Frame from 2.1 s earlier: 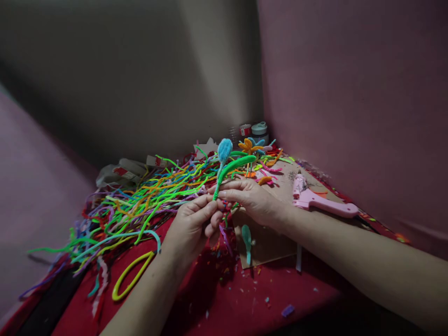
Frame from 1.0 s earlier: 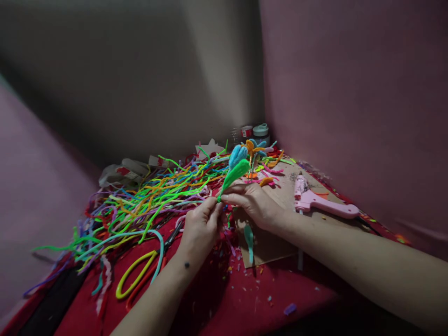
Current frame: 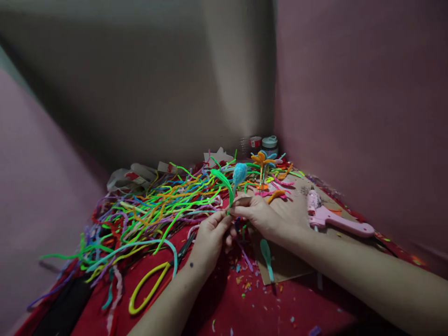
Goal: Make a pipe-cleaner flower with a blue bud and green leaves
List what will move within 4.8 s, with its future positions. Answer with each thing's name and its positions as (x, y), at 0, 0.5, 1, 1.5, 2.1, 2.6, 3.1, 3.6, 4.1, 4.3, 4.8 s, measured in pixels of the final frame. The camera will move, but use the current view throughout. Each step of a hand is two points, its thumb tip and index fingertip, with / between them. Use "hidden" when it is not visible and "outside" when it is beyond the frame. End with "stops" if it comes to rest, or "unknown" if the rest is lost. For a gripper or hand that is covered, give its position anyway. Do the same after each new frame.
blue pipe-cleaner flower with green leaf: (232, 190) (236, 194) (236, 194) (237, 193) (236, 194) (237, 195) stops
left hand: (235, 215)/(236, 221) (236, 220)/(236, 231) (237, 223)/(237, 232) (239, 223)/(235, 236) (239, 223)/(239, 233) (236, 224)/(239, 228) (235, 224)/(240, 228) (235, 223)/(236, 228) (235, 223)/(242, 220) (236, 220)/(240, 226) (233, 220)/(238, 227)
right hand: (227, 210)/(240, 216) (227, 218)/(238, 224) (233, 221)/(227, 222) (232, 221)/(230, 220) (233, 221)/(235, 224) (233, 221)/(235, 224) (233, 222)/(237, 224) (238, 219)/(231, 218) (234, 218)/(227, 215) (233, 214)/(233, 221) (230, 216)/(232, 224)

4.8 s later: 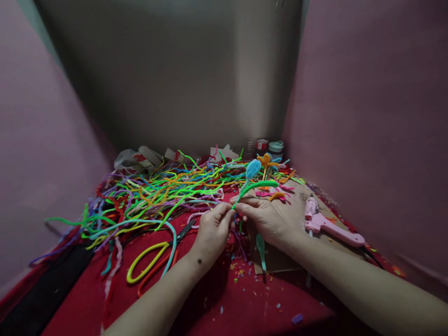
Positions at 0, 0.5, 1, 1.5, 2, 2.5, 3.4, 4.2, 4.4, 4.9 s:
right hand: (235, 205)/(235, 212) (237, 207)/(236, 215) (238, 207)/(241, 217) (233, 212)/(241, 219) (232, 209)/(237, 216) (237, 208)/(237, 208) (235, 209)/(239, 209) (238, 207)/(238, 214) (238, 207)/(237, 212) (239, 211)/(229, 204)

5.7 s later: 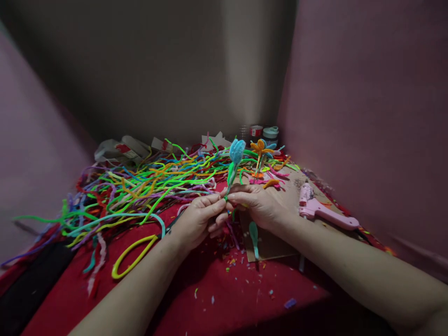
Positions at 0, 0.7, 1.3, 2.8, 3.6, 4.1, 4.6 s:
blue pipe-cleaner flower with green leaf: (232, 172) (234, 174) (234, 174) (224, 182) (221, 192) (211, 204) (204, 212)
left hand: (228, 201)/(230, 209) (229, 201)/(228, 209) (227, 200)/(226, 208) (223, 199)/(215, 178) (220, 211)/(212, 202) (197, 190)/(196, 180) (207, 222)/(208, 207)
right hand: (230, 200)/(232, 203) (227, 198)/(226, 200) (228, 198)/(227, 203) (219, 216)/(226, 217) (218, 225)/(216, 229) (218, 214)/(216, 220) (222, 210)/(216, 212)

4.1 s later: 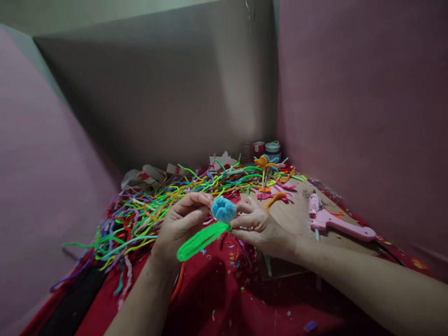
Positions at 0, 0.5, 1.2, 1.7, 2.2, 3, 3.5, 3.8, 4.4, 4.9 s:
blue pipe-cleaner flower with green leaf: (221, 222) (216, 230) (216, 225) (216, 223) (218, 219) (241, 187) (246, 189) (240, 188) stops
left hand: (208, 211)/(207, 202) (218, 239)/(218, 226) (206, 214)/(210, 211) (206, 213)/(210, 213) (221, 225)/(212, 198) (235, 227)/(230, 228) (234, 222)/(238, 223) (235, 218)/(234, 227) (234, 229)/(235, 233) (234, 219)/(239, 228)
right hand: (229, 231)/(227, 237) (232, 227)/(227, 230) (232, 225)/(226, 227) (232, 224)/(227, 227) (232, 223)/(227, 226) (238, 211)/(239, 211) (237, 208)/(238, 211) (233, 214)/(239, 218) (234, 220)/(226, 216) (235, 212)/(233, 215)

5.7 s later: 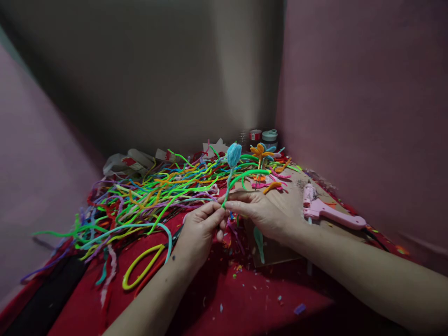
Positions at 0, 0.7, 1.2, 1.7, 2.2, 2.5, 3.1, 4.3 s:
left hand: (228, 209)/(226, 220) (232, 220)/(234, 221) (231, 211)/(231, 220) (227, 215)/(229, 225) (230, 218)/(231, 226) (232, 215)/(232, 224) stops
right hand: (225, 204)/(225, 212) (228, 205)/(229, 210) (222, 208)/(217, 211) (226, 208)/(213, 212) (227, 208)/(227, 219) (226, 211)/(226, 220) (224, 206)/(225, 218) (225, 207)/(228, 211)

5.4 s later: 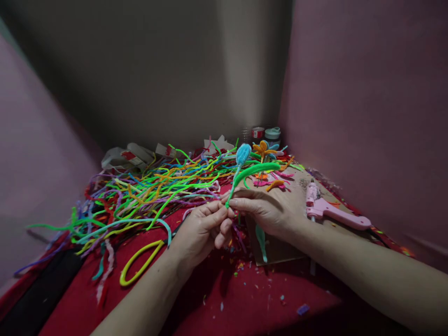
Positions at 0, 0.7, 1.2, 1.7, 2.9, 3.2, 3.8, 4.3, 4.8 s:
right hand: (229, 204)/(232, 213) (224, 203)/(239, 214) (224, 206)/(224, 211) (231, 204)/(221, 207) (227, 208)/(235, 213) (226, 205)/(230, 213) (228, 204)/(229, 217) (227, 202)/(239, 216) (229, 204)/(247, 218)

